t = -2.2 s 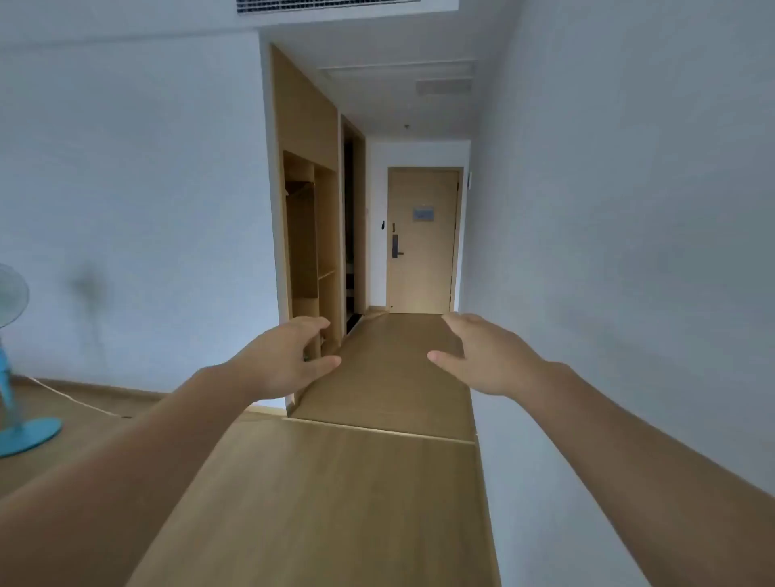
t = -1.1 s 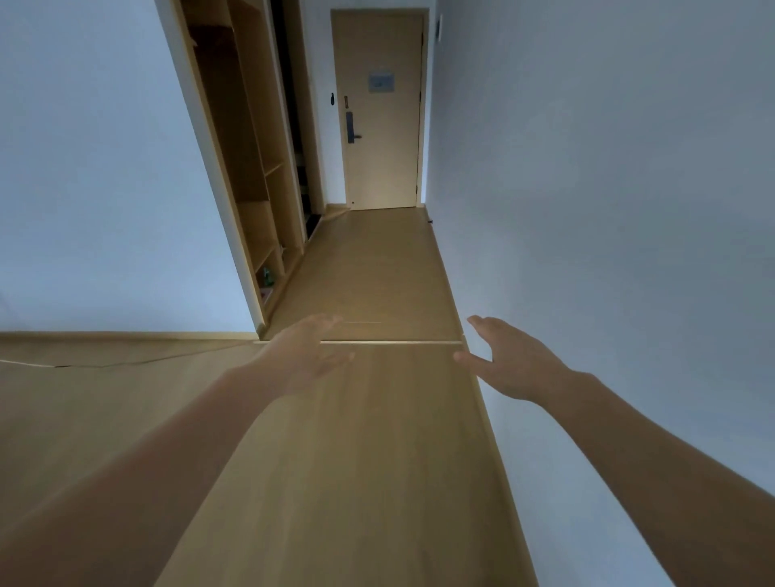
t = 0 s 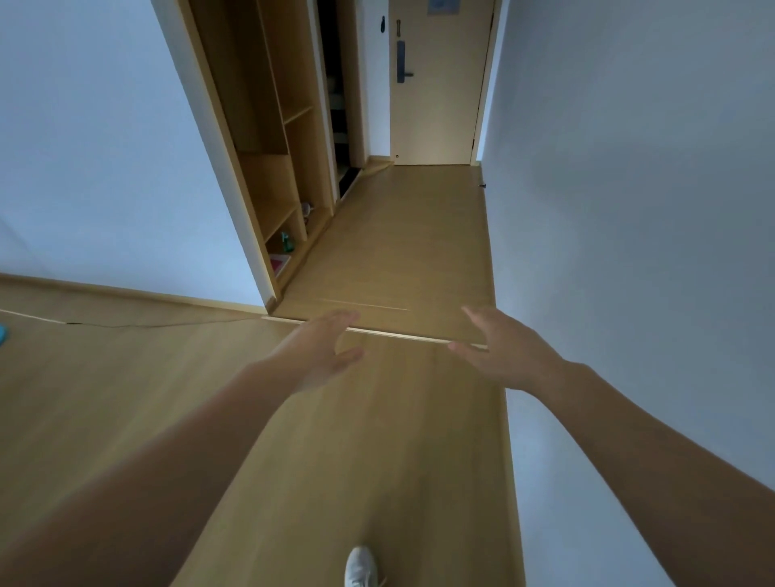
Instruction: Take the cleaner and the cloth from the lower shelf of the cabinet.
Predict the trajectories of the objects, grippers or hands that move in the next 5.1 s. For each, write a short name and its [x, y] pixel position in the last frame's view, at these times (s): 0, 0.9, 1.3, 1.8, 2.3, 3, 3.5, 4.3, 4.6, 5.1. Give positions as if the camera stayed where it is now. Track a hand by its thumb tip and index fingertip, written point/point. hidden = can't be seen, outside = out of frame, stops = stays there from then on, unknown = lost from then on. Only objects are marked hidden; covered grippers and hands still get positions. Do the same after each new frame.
left hand: [364, 348]/[358, 308] [395, 225]/[390, 209] [418, 193]/[411, 182] [405, 180]/[398, 171] [399, 161]/[394, 154] [383, 145]/[373, 141] [339, 139]/[331, 136] [309, 131]/[298, 128] [303, 127]/[292, 124] [278, 124]/[268, 121]
right hand: [449, 340]/[462, 300] [443, 216]/[452, 201] [458, 184]/[463, 173] [448, 171]/[452, 164] [435, 154]/[439, 149] [408, 130]/[402, 125] [361, 124]/[356, 120] [324, 116]/[316, 113] [314, 115]/[305, 113] [288, 117]/[279, 115]

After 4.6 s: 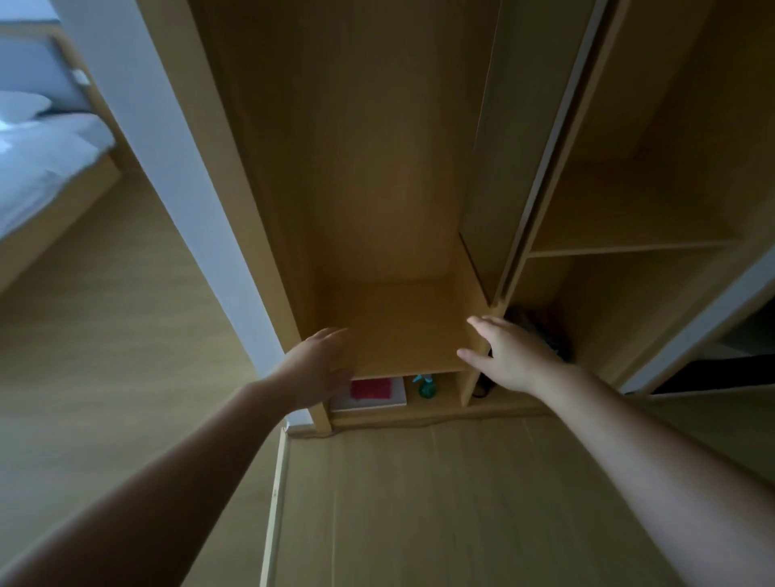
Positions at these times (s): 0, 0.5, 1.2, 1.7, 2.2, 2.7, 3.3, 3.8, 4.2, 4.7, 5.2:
green spray bottle: [425, 386] [425, 386] [425, 386] [425, 386] [425, 386] [425, 386] [425, 386] [423, 391] [409, 407] [385, 419] [360, 430]
left hand: [355, 360]/[356, 324] [346, 293]/[346, 267] [363, 296]/[361, 274] [372, 355]/[371, 340] [376, 411]/[379, 397] [384, 411]/[387, 398] [384, 412]/[387, 396] [388, 409]/[391, 393] [393, 404]/[393, 387] [378, 409]/[376, 405] [361, 415]/[358, 415]
right hand: [457, 346]/[468, 310] [413, 287]/[424, 259] [411, 280]/[412, 259] [408, 343]/[406, 330] [402, 410]/[398, 400] [405, 415]/[402, 405] [423, 389]/[422, 368] [429, 385]/[426, 377] [407, 397]/[406, 393] [379, 410]/[380, 406] [388, 400]/[386, 389]

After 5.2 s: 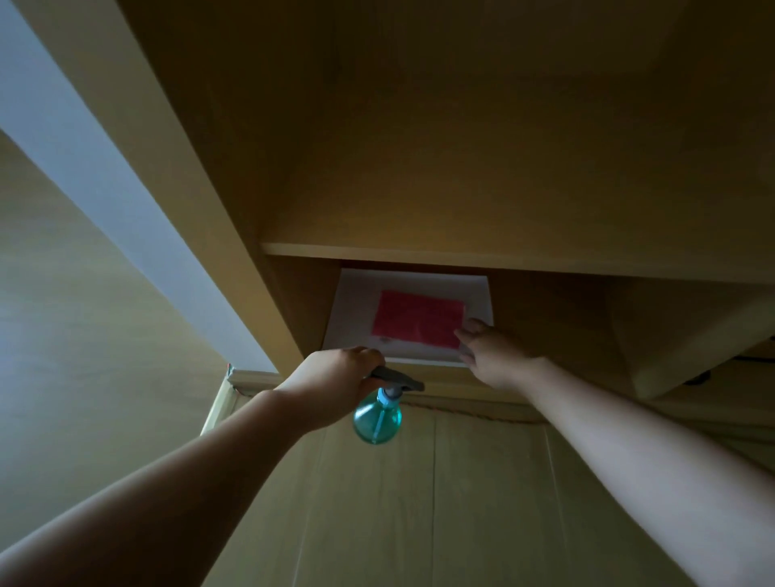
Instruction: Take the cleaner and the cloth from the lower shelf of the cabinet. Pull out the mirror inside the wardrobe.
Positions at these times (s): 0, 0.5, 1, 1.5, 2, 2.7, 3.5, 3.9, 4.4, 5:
green spray bottle: [380, 411] [387, 406] [398, 399] [463, 426] [536, 287] hidden hidden hidden hidden hidden
pink cloth: [418, 320] [418, 320] [411, 331] [461, 345] [513, 188] hidden hidden hidden hidden hidden
left hand: [387, 372]/[379, 370] [392, 372]/[389, 363] [401, 366]/[400, 358] [459, 378]/[463, 365] [526, 208]/[521, 193] unknown
right hand: [460, 349]/[455, 324] [440, 368]/[449, 346] [452, 344]/[440, 345] [480, 294]/[457, 293] [612, 112]/[563, 66] unknown

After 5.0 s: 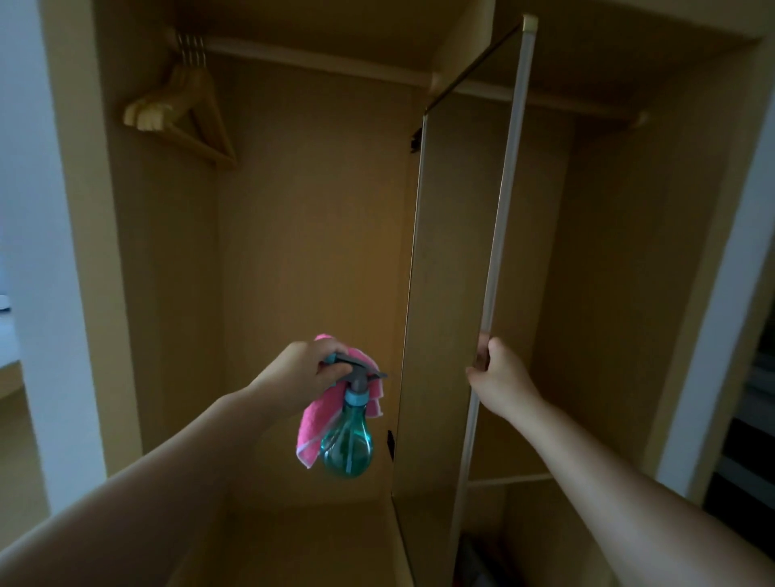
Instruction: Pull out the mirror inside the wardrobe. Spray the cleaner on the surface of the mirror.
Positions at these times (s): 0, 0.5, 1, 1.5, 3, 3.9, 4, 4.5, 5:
green spray bottle: [349, 426] [375, 430] [413, 432] [428, 422] [466, 397] [481, 323] [479, 291] [472, 238] [495, 248]
pink cloth: [328, 399] [352, 403] [389, 406] [404, 396] [411, 391] [419, 339] [398, 323] [360, 312] [361, 309]
tall framed mirror: [447, 324] [459, 317] [462, 314] [455, 310] [500, 282] stops
left hand: [341, 363]/[351, 358] [371, 368]/[375, 362] [405, 369]/[411, 363] [415, 365]/[425, 359] [421, 357]/[424, 357] [413, 312]/[429, 291] [390, 305]/[412, 276] [353, 264]/[352, 261] [352, 266]/[356, 259]
right hand: [466, 367]/[469, 358] [506, 368]/[511, 360] [543, 348]/[554, 323] [530, 346]/[539, 301] [455, 342]/[454, 329] [458, 263]/[455, 257] [464, 232]/[453, 222] [463, 199]/[449, 184] [488, 209]/[474, 191]

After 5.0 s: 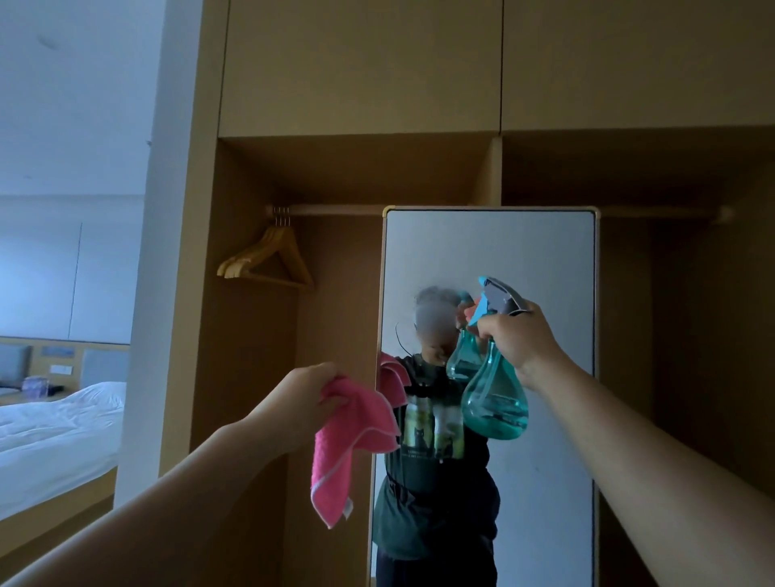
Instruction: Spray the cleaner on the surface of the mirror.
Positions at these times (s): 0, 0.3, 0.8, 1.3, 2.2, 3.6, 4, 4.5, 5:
green spray bottle: [495, 375] [526, 379] [575, 386] [630, 399] [642, 515] [526, 534] [473, 524] [475, 572] outside
pink cloth: [349, 436] [363, 438] [394, 436] [437, 441] [441, 507] [369, 547] [357, 548] [354, 556] outside
left hand: [343, 392]/[349, 384] [358, 393]/[365, 383] [391, 396]/[397, 384] [431, 403]/[439, 396] [437, 461]/[446, 452] [371, 525]/[385, 490] [363, 526]/[374, 490] [359, 539]/[372, 502] outside/[344, 558]
right hand: [482, 335]/[469, 317] [514, 332]/[500, 316] [562, 340]/[573, 329] [608, 340]/[607, 322] [604, 448]/[602, 423] [501, 471]/[487, 447] [450, 465]/[436, 435] [454, 509]/[446, 487] [443, 567]/[434, 544]

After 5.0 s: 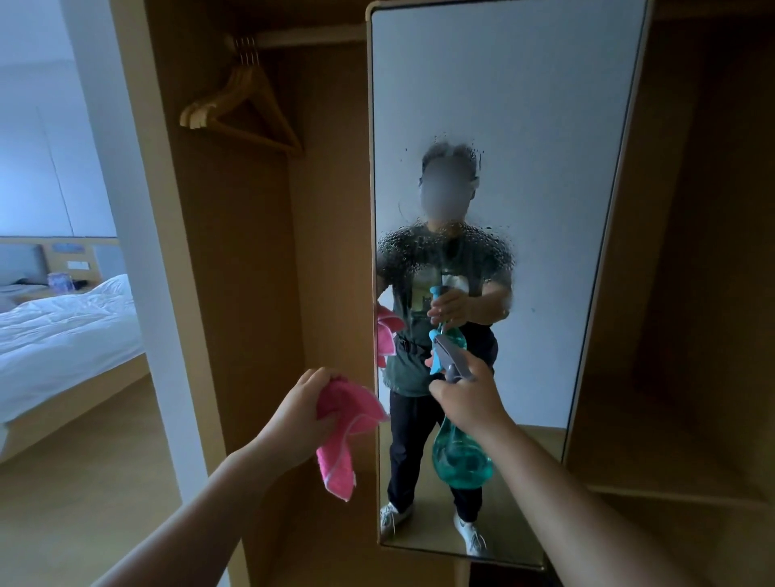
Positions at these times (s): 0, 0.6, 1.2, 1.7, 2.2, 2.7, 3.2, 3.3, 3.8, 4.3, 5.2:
green spray bottle: [460, 430] [472, 445] [533, 453] [589, 454] [601, 476] [591, 552] [592, 574] [584, 569] [519, 547] [488, 534] [462, 572]
pink cloth: [345, 426] [341, 424] [383, 423] [392, 428] [397, 431] [394, 488] [393, 495] [392, 495] [382, 494] [366, 499] [318, 532]
left hand: [340, 412]/[349, 382] [336, 411]/[347, 379] [377, 412]/[391, 383] [386, 414]/[398, 386] [390, 417]/[403, 390] [391, 473]/[402, 445] [392, 479]/[401, 451] [389, 479]/[399, 452] [379, 479]/[389, 450] [361, 483]/[374, 452] [325, 504]/[335, 494]
right hand: [438, 386]/[431, 370] [452, 393]/[444, 377] [506, 399]/[503, 391] [566, 401]/[567, 371] [575, 417]/[585, 393] [566, 499]/[559, 470] [563, 505]/[560, 488] [557, 507]/[554, 487] [494, 496]/[488, 473] [460, 489]/[446, 467] [430, 521]/[424, 498]

